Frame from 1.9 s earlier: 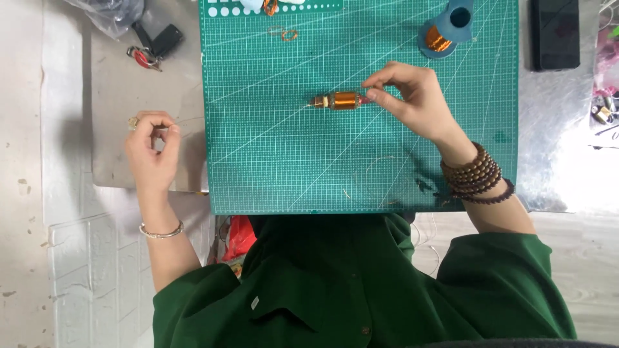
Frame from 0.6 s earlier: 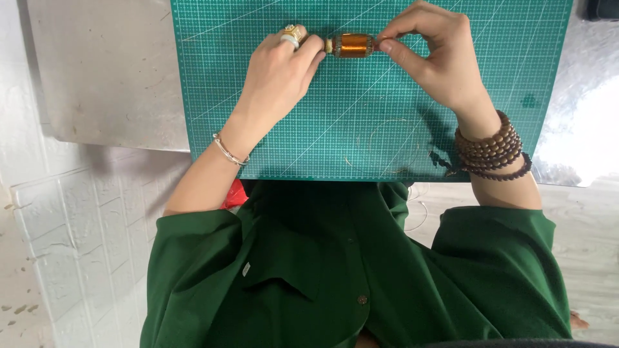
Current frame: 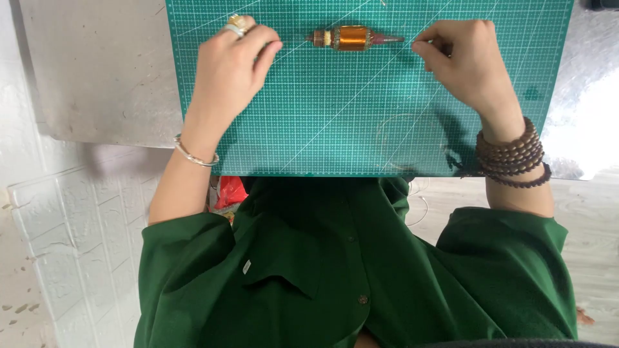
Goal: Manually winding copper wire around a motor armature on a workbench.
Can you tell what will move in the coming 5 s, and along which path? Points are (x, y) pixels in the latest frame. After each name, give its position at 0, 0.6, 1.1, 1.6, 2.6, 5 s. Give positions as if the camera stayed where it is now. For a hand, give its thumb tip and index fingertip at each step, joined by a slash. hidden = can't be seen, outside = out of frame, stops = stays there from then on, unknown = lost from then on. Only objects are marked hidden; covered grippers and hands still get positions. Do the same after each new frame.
looped thin copper wire: (411, 137) (437, 129) (445, 127) (439, 131) (426, 139) (420, 128)
left hand: (278, 40)/(274, 46) (236, 42)/(236, 54) (242, 45)/(242, 50) (311, 41)/(305, 40) (282, 47)/(279, 52) (321, 46)/(304, 56)
right hand: (415, 43)/(415, 51) (438, 35)/(440, 45) (434, 50)/(435, 48) (384, 70)/(381, 24) (384, 46)/(381, 38) (379, 43)/(392, 51)

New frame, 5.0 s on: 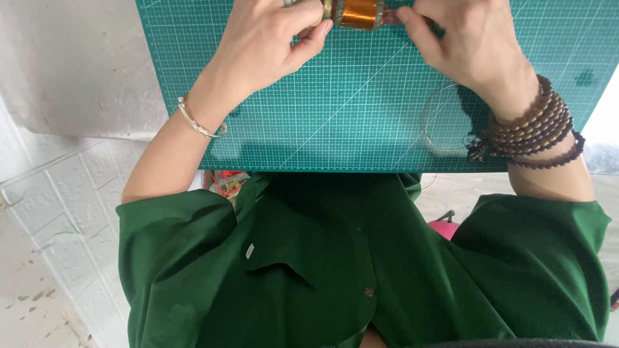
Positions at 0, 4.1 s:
copper-wound motor armature: (359, 13) outside
looped thin copper wire: (445, 121) (537, 63)
left hand: (327, 17)/(304, 31) (118, 50)/(114, 67)
right hand: (403, 8)/(419, 18) outside

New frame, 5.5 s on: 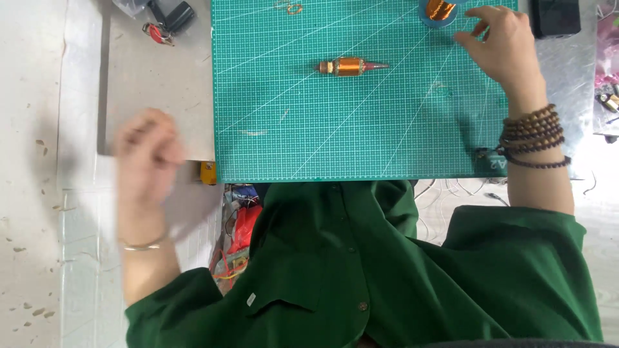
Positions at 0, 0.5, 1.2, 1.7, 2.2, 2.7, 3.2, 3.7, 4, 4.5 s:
thin copper wire strand: (253, 132) (288, 135) (345, 140) (350, 138) (353, 145) (343, 138) (351, 135) (348, 128) (354, 128) (346, 127)
left hand: (163, 123)/(164, 128) (338, 151)/(340, 155) (332, 131)/(335, 126) (346, 140)/(348, 132) (352, 144)/(354, 138) (322, 131)/(325, 130) (299, 119)/(307, 119) (278, 95)/(285, 97) (277, 101)/(284, 88) (341, 146)/(347, 117)
right hand: (462, 29)/(471, 21) (403, 136)/(400, 108) (356, 152)/(358, 164) (346, 148)/(346, 128) (351, 146)/(353, 153) (364, 144)/(366, 152) (395, 147)/(395, 152) (417, 153)/(417, 159) (413, 152)/(412, 158) (378, 151)/(375, 156)

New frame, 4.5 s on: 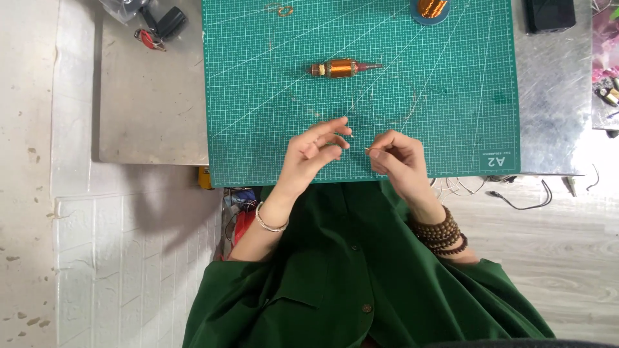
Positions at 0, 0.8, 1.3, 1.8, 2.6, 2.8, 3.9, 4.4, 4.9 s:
looped thin copper wire: (385, 96) (385, 96) (385, 96) (385, 96) (425, 74) (434, 67) (399, 87) stops
thin copper wire strand: (339, 128) (302, 135) (290, 139) (266, 118) (241, 91) (243, 92) (251, 91) (265, 99) (286, 102)
left hand: (334, 148)/(339, 117) (354, 153)/(359, 147) (350, 152)/(354, 148) (323, 140)/(330, 141) (315, 137)/(321, 133) (320, 133)/(326, 129) (324, 128)/(328, 123) (332, 133)/(336, 125) (332, 136)/(336, 128)
right hand: (372, 151)/(370, 157) (357, 157)/(353, 160) (359, 158)/(355, 162) (366, 157)/(363, 164) (372, 110)/(377, 99) (405, 105)/(410, 96) (344, 146)/(336, 133) (338, 141)/(331, 131) (336, 136)/(335, 135)

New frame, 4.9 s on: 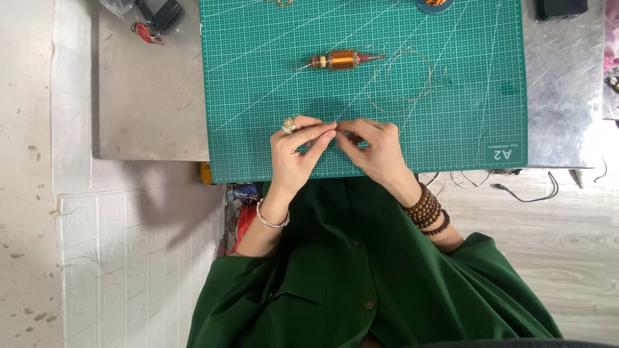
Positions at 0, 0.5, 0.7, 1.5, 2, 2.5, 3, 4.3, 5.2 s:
thin copper wire strand: (285, 97) (292, 93) (294, 89) (282, 116) (301, 125) (310, 134) (313, 139) (329, 140) (341, 142)
left hand: (333, 131)/(337, 123) (333, 131)/(337, 124) (333, 133)/(337, 124) (334, 139)/(338, 132) (333, 141)/(338, 136) (333, 143)/(335, 139) (330, 144)/(336, 140) (323, 141)/(327, 138) (298, 139)/(304, 141)
right hand: (337, 131)/(336, 130) (333, 134)/(334, 131) (332, 133)/(332, 131) (334, 128)/(333, 127) (333, 123)/(330, 121) (337, 116)/(331, 116) (339, 117)/(334, 115) (334, 137)/(328, 142) (383, 142)/(377, 147)

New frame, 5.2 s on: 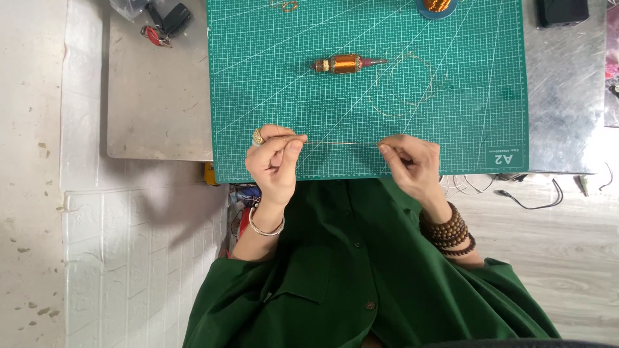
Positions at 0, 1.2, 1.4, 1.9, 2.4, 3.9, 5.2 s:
thin copper wire strand: (341, 143) (330, 147) (334, 153) (351, 125) (360, 130) (368, 129) (360, 141)
left hand: (299, 139)/(305, 141) (318, 147)/(325, 147) (323, 155)/(329, 152) (325, 151)/(333, 140) (341, 165)/(332, 150) (320, 136)/(320, 134) (340, 136)/(339, 133)
right hand: (384, 144)/(378, 149) (357, 147)/(340, 134) (355, 129)/(339, 130) (385, 90)/(376, 85) (363, 138)/(353, 132) (489, 101)/(484, 96) (360, 80)/(357, 77)

